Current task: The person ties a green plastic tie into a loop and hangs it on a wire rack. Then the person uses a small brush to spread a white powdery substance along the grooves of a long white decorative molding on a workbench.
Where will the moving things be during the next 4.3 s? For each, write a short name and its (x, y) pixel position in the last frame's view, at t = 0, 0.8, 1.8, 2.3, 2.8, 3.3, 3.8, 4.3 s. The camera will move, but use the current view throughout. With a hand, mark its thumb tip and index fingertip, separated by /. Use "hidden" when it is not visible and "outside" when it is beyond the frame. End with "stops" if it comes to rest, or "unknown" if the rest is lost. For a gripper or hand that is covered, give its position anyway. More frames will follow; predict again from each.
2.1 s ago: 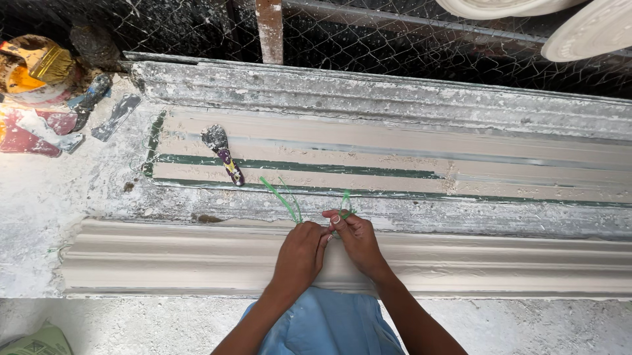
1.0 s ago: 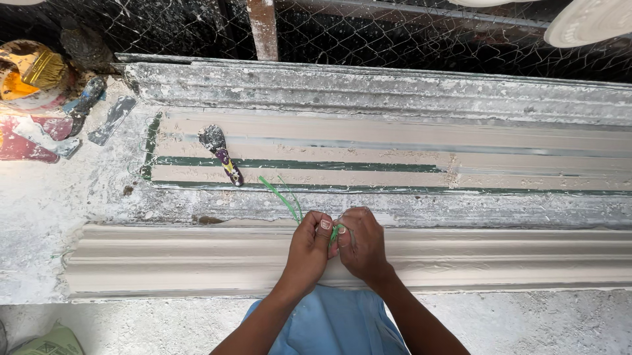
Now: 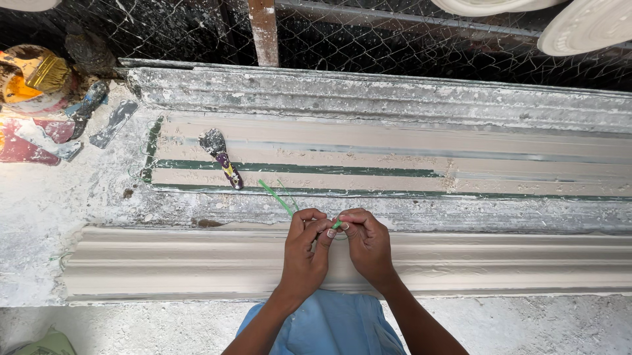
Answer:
green plastic tie: (338, 226) (331, 225) (334, 224) (340, 238) (331, 222) (317, 236) (343, 238) (333, 233)
left hand: (332, 231)/(335, 224) (331, 224)/(334, 227) (323, 229)/(330, 227) (312, 238)/(312, 256) (305, 232)/(316, 232) (301, 217)/(311, 212) (335, 264)/(342, 259) (304, 237)/(319, 246)
right hand: (344, 224)/(342, 221) (337, 225)/(335, 220) (334, 228)/(329, 217) (368, 227)/(365, 244) (361, 217)/(354, 214) (344, 251)/(348, 254) (369, 222)/(369, 225) (363, 224)/(362, 227)

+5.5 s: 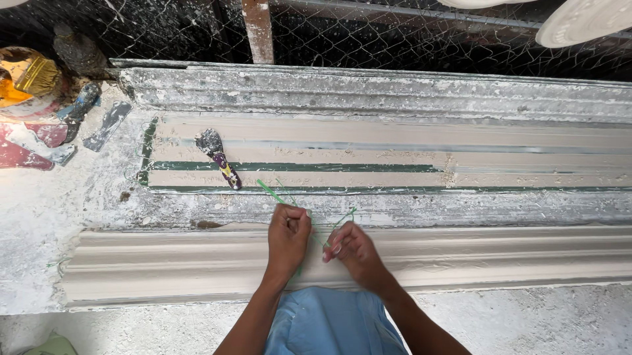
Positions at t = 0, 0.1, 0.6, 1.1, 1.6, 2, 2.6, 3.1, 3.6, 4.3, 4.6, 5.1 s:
green plastic tie: (318, 233) (315, 232) (343, 234) (341, 221) stops
green plastic tie: (288, 195) (288, 195) (288, 195) (288, 195) (294, 196) (318, 195) (341, 269) (364, 226) (360, 235) (376, 274) (357, 236) (372, 223)
left hand: (309, 215)/(306, 216) (302, 211)/(299, 209) (340, 255)/(335, 258) (321, 243)/(313, 226) (302, 220)/(297, 215) (315, 217)/(312, 214) (339, 265)/(351, 266) (340, 253)/(338, 264) (334, 255)/(329, 268) (317, 257)/(326, 248) (311, 229)/(315, 226) (330, 232)/(331, 229)
right hand: (336, 244)/(339, 243) (335, 242)/(336, 242) (359, 223)/(358, 224) (352, 227)/(350, 230) (365, 217)/(376, 204) (354, 223)/(352, 213) (372, 208)/(363, 214) (362, 209)/(346, 208) (355, 210)/(340, 210) (330, 250)/(325, 257) (360, 219)/(347, 209) (340, 220)/(328, 218)

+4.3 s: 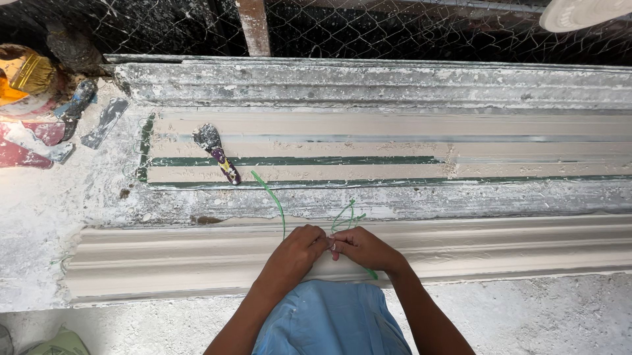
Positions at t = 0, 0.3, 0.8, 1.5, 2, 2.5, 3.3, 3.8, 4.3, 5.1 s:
green plastic tie: (360, 262) (343, 220) (360, 201) (321, 235) (343, 227) (355, 234) (399, 241) (427, 233) (449, 237) (445, 226)
left hand: (318, 252)/(327, 243) (312, 225)/(315, 221) (330, 227)/(332, 224) (345, 266)/(346, 262) (336, 234)/(340, 230) (347, 233)/(348, 229) (375, 242)/(379, 235) (401, 235)/(400, 234) (428, 235)/(422, 224) (402, 226)/(405, 226)
right hand: (331, 246)/(327, 253) (362, 214)/(348, 204) (341, 216)/(329, 214) (344, 259)/(342, 260) (345, 231)/(345, 228) (357, 232)/(368, 229) (381, 231)/(379, 226) (403, 233)/(405, 227) (429, 228)/(430, 221) (412, 227)/(401, 220)

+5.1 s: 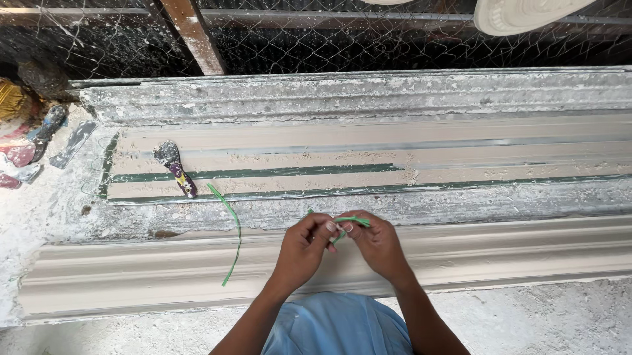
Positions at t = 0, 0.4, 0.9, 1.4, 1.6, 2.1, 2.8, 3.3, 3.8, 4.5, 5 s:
green plastic tie: (349, 222) hidden (278, 238) (261, 239) (261, 232) (237, 233) (246, 206) (286, 218) (286, 225) (278, 220) (278, 220)
green plastic tie: (239, 232) (239, 232) (239, 232) (239, 232) (239, 232) (239, 232) (239, 232) (239, 232) (239, 232) (321, 211) (339, 215)
left hand: (330, 226)/(337, 226) (309, 237)/(311, 258) (313, 222)/(319, 220) (305, 216)/(309, 213) (311, 243)/(321, 246) (315, 235)/(308, 239) (308, 252)/(308, 253) (307, 244)/(301, 242) (276, 235)/(276, 234) (296, 258)/(306, 247) (319, 250)/(332, 252)
right hand: (346, 227)/(338, 221) (374, 233)/(373, 247) (360, 216)/(356, 215) (330, 257)/(337, 254) (356, 225)/(358, 226) (339, 238)/(344, 236) (337, 225)/(338, 225) (330, 232)/(330, 233) (318, 228)/(322, 219) (324, 227)/(314, 221) (341, 212)/(334, 220)

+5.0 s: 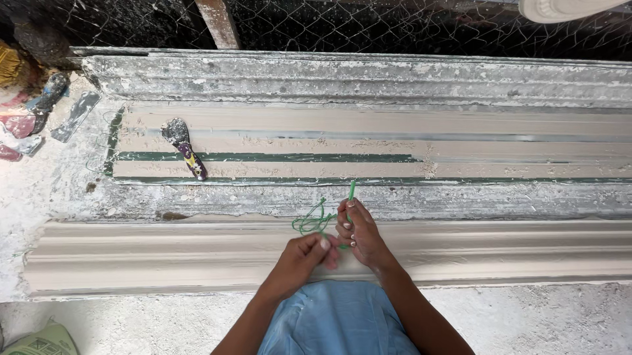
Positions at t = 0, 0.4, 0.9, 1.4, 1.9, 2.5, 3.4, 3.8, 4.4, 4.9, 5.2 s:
green plastic tie: (351, 209) (340, 228) (340, 232) (342, 240) (365, 199) (328, 212) (352, 229) (357, 227) (347, 226) (343, 217) (345, 219)
left hand: (329, 244)/(342, 246) (335, 229)/(344, 240) (327, 224)/(325, 220) (309, 232)/(316, 222) (335, 225)/(336, 222) (338, 249)/(343, 245) (346, 219)/(350, 223) (347, 223)/(351, 222) (341, 225)/(344, 224) (342, 222)/(344, 222) (346, 221)/(343, 217)
right hand: (351, 205)/(343, 213) (348, 210)/(330, 213) (339, 215)/(329, 224) (350, 226)/(338, 213) (343, 215)/(330, 211) (346, 238)/(336, 238) (356, 227)/(364, 220) (356, 227)/(365, 227) (351, 222)/(350, 214) (346, 221)/(346, 216) (352, 223)/(352, 219)

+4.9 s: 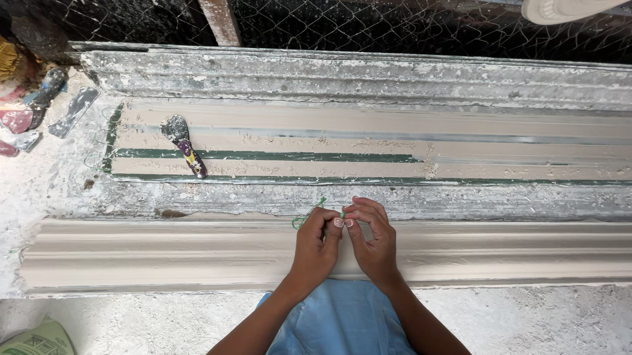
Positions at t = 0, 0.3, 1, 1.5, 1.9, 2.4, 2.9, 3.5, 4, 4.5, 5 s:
green plastic tie: (298, 223) (298, 223) (298, 223) (298, 223) (298, 223) (298, 223) (298, 223) (298, 223) (298, 223) (298, 223) (314, 213)
green plastic tie: (342, 216) (344, 219) (349, 223) (352, 234) (334, 214) (320, 232) (348, 232) (336, 217) (315, 225) (315, 226) (320, 221)
left hand: (341, 221)/(343, 222) (345, 221)/(342, 217) (336, 225)/(342, 220) (334, 231)/(331, 249) (317, 214)/(327, 211) (315, 212)/(320, 209) (347, 254)/(348, 254) (316, 222)/(328, 220) (304, 209)/(301, 211) (304, 226)/(301, 216) (312, 226)/(315, 212)
right hand: (345, 221)/(345, 216) (351, 223)/(351, 219) (346, 227)/(347, 209) (374, 228)/(370, 239) (368, 210)/(361, 212) (336, 250)/(345, 250) (355, 214)/(357, 216) (354, 217)/(361, 211) (328, 229)/(331, 232) (332, 222)/(333, 221) (327, 228)/(338, 200)

